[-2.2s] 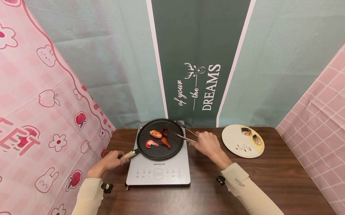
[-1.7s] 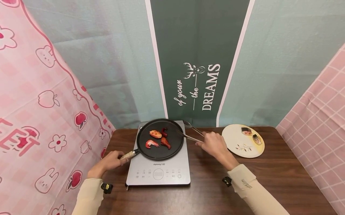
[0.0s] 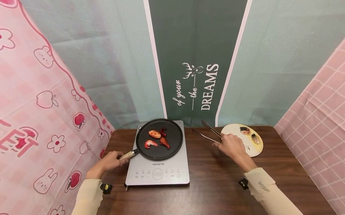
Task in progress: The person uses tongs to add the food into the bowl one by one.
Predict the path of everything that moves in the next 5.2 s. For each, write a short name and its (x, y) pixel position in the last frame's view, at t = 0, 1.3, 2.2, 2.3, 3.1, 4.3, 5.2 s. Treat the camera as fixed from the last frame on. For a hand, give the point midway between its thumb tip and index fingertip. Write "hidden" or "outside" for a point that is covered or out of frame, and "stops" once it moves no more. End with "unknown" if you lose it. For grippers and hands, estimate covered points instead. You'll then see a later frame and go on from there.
metal tongs: (212, 135) (226, 136) (237, 135) (237, 135) (245, 137) (254, 136) (256, 137)
right hand: (223, 145) (235, 145) (247, 148) (248, 148) (259, 150) (269, 148) (269, 148)

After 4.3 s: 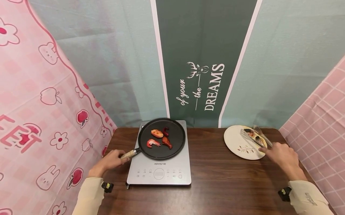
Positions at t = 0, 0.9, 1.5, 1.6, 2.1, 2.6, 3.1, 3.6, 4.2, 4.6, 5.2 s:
metal tongs: (259, 139) (260, 140) (258, 139) (258, 139) (257, 139) (256, 140) (255, 139) (254, 137) (251, 135) (248, 134) (246, 133)
dark-skinned pink fish piece: (249, 132) (249, 132) (249, 132) (249, 132) (247, 131) (246, 132) (243, 131) (242, 130) (238, 128) (235, 127) (232, 126)
right hand: (273, 152) (274, 151) (272, 152) (272, 152) (270, 151) (271, 153) (269, 151) (268, 150) (264, 149) (260, 145) (257, 144)

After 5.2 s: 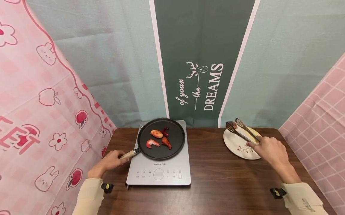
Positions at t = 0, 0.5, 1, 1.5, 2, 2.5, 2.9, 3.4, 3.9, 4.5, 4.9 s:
metal tongs: (245, 133) (243, 131) (239, 130) (233, 129) (226, 127) (220, 126) (216, 126) (212, 125) (208, 125) (202, 126) (198, 127)
dark-skinned pink fish piece: (231, 125) (229, 123) (225, 123) (219, 122) (213, 121) (207, 120) (203, 119) (198, 119) (195, 119) (189, 120) (186, 121)
right hand: (257, 143) (253, 141) (250, 142) (243, 141) (237, 139) (230, 137) (228, 138) (224, 137) (220, 136) (214, 137) (211, 137)

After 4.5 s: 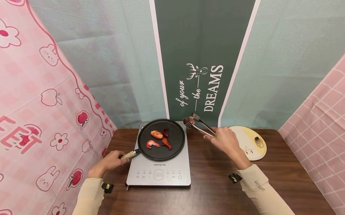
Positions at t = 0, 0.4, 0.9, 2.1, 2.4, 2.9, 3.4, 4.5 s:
metal tongs: (202, 127) (198, 128) (193, 129) (187, 135) (187, 137) stops
dark-skinned pink fish piece: (189, 121) (186, 122) (181, 123) (175, 131) (175, 133) stops
right hand: (213, 138) (210, 138) (205, 140) (199, 145) (199, 146) stops

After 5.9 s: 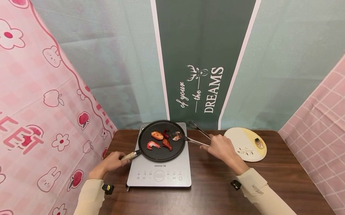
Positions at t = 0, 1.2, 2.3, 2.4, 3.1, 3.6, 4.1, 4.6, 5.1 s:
metal tongs: (198, 136) (216, 135) (230, 137) (232, 137) (240, 139) (245, 140) (250, 142) (255, 143) (262, 145)
right hand: (210, 146) (229, 147) (242, 149) (243, 149) (251, 151) (258, 151) (263, 152) (269, 156) (277, 160)

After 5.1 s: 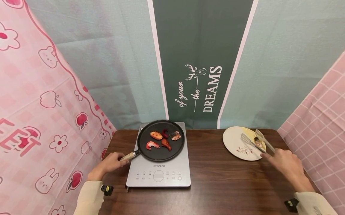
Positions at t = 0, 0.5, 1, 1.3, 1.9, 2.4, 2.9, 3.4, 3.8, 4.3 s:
metal tongs: (261, 144) (265, 146) (268, 148) (269, 148) (269, 148) (268, 148) stops
right hand: (276, 158) (280, 159) (283, 161) (284, 161) (284, 162) (281, 161) stops

